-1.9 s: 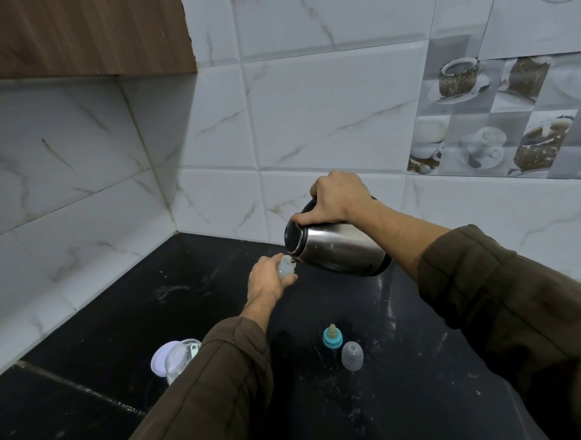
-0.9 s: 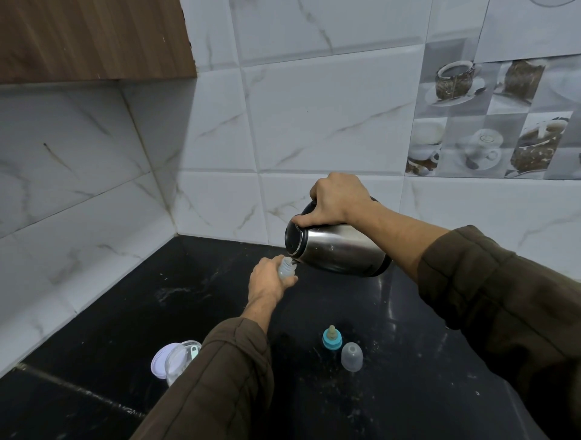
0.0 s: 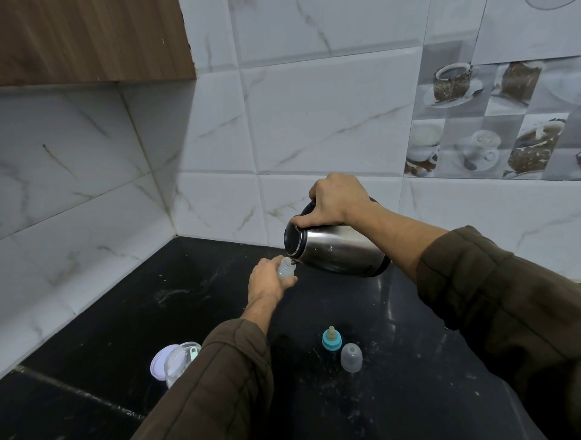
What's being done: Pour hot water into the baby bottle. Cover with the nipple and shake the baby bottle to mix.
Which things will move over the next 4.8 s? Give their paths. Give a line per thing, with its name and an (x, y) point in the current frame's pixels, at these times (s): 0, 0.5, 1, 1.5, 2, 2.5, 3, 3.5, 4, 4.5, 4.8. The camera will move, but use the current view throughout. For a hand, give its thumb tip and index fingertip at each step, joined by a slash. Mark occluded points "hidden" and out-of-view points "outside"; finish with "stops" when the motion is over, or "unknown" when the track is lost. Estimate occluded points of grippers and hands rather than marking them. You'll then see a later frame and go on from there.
steel electric kettle: (338, 248) (338, 247) (338, 247) (338, 246) (338, 246) (338, 244) (342, 253) (334, 266) (331, 275) (326, 275) (326, 275)
clear baby bottle: (285, 271) (286, 271) (286, 272) (286, 270) (285, 271) (286, 270) (280, 276) (274, 309) (271, 326) (265, 329) (264, 341)
left hand: (295, 277)/(287, 262) (297, 278)/(289, 263) (296, 278)/(287, 262) (295, 276)/(286, 261) (295, 276)/(286, 261) (297, 275)/(288, 261) (293, 271)/(279, 260) (286, 309)/(275, 295) (282, 325)/(273, 312) (279, 328)/(267, 315) (278, 338)/(266, 322)
right hand: (295, 219)/(328, 209) (295, 218)/(328, 209) (295, 219)/(328, 209) (294, 218)/(327, 208) (294, 218)/(327, 207) (295, 217)/(328, 205) (319, 210)/(356, 213) (343, 223)/(368, 239) (353, 236)/(368, 250) (332, 239)/(338, 241) (312, 318)/(322, 310)

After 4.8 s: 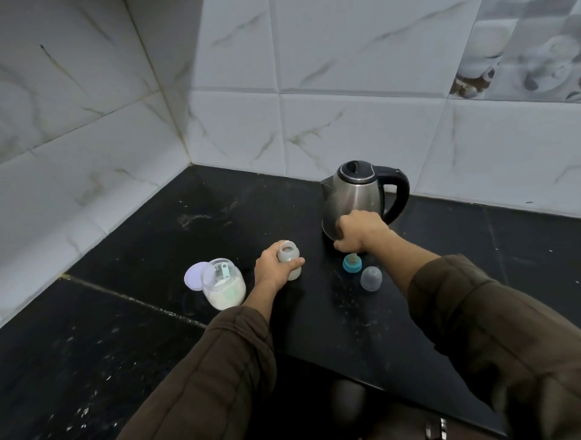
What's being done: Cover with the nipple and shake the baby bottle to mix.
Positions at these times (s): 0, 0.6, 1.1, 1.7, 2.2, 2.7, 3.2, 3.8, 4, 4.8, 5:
clear baby bottle: (290, 261) (289, 260) (290, 262) (291, 266) (291, 268) (292, 269) (291, 268) (293, 270) stops
nipple with teal ring: (352, 263) (351, 266) (281, 234) (283, 248) (286, 254) (285, 250) stops
left hand: (303, 259)/(290, 245) (304, 263)/(288, 247) (302, 264)/(285, 254) stops
right hand: (337, 242)/(347, 235) (350, 259)/(348, 251) (284, 243)/(276, 226) (283, 253)/(283, 241) (268, 243)/(301, 242) (276, 247)/(297, 239) (284, 254)/(289, 241) stops

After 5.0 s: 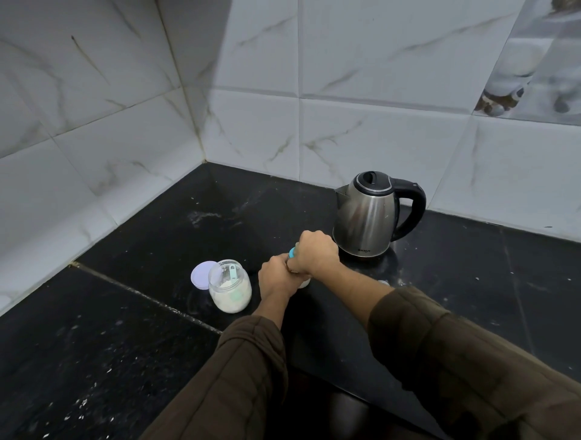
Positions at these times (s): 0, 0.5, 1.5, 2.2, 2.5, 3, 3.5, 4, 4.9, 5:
clear baby bottle: (302, 280) (303, 281) (299, 274) (300, 277) (300, 279) (300, 279) (301, 279) (295, 218) (297, 110) (319, 90)
nipple with teal ring: (293, 253) (293, 254) (298, 256) (299, 259) (299, 264) (300, 265) (298, 258) (291, 192) (330, 90) (354, 85)
clear dome bottle cap: (384, 284) (384, 284) (380, 303) (293, 255) (291, 263) (296, 257) (300, 252) (297, 182) (364, 70) (388, 77)
left hand: (306, 271)/(295, 264) (303, 273)/(296, 263) (316, 280)/(288, 258) (308, 277)/(288, 258) (307, 274)/(291, 260) (306, 275)/(291, 264) (307, 271)/(294, 268) (304, 206)/(289, 200) (252, 173)/(244, 173) (248, 174)/(240, 172)
right hand: (290, 259)/(303, 249) (290, 261)/(302, 252) (374, 283)/(372, 277) (291, 250)/(293, 237) (293, 256)/(295, 241) (293, 254)/(294, 241) (288, 261)/(292, 224) (284, 228)/(301, 159) (316, 85)/(345, 85) (332, 71)/(356, 81)

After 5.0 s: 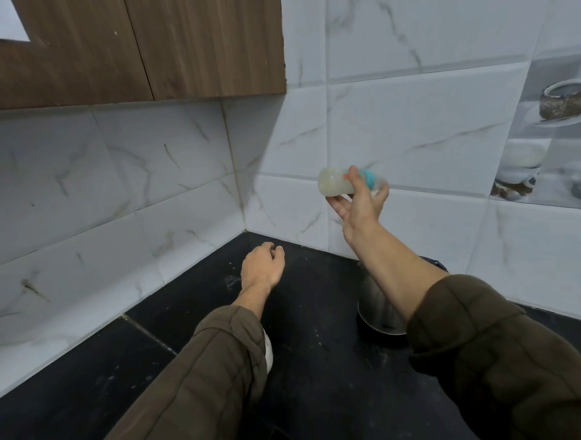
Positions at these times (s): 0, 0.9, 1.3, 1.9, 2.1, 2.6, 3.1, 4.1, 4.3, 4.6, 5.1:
clear baby bottle: (337, 182) (313, 169) (312, 169) (303, 174) (305, 164) (287, 200) (285, 193) (297, 187) (298, 199) (295, 201) (289, 196)
nipple with teal ring: (366, 179) (340, 148) (340, 148) (325, 146) (335, 147) (295, 164) (295, 157) (303, 163) (304, 164) (303, 164) (300, 161)
clear dome bottle cap: (379, 182) (352, 142) (352, 143) (336, 136) (348, 145) (298, 151) (299, 144) (305, 151) (307, 152) (306, 148) (304, 144)
right hand: (346, 170)/(369, 175) (317, 156)/(346, 139) (317, 154)/(340, 142) (319, 149)/(348, 138) (308, 152)/(331, 142) (289, 176)/(304, 150) (294, 162)/(306, 143) (300, 168)/(300, 170) (305, 167)/(319, 149) (294, 183)/(316, 139) (296, 169)/(325, 129)

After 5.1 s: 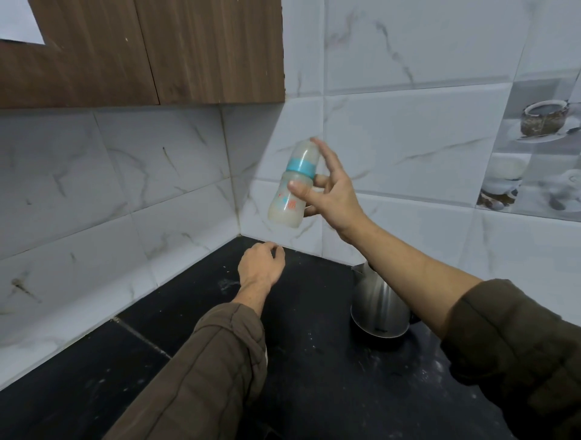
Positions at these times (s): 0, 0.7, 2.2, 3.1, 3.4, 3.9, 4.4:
clear baby bottle: (290, 201) (282, 194) (298, 166) (296, 156) (287, 177) (301, 148) (290, 154)
nipple with teal ring: (301, 167) (294, 158) (322, 136) (321, 124) (300, 140) (328, 119) (315, 122)
clear dome bottle cap: (306, 151) (299, 141) (334, 124) (333, 112) (307, 122) (341, 108) (327, 110)
right hand: (298, 175)/(325, 138) (283, 179)/(308, 132) (303, 152)/(335, 123) (300, 144)/(336, 110) (294, 155)/(323, 115) (305, 137)/(338, 109) (290, 149)/(319, 112)

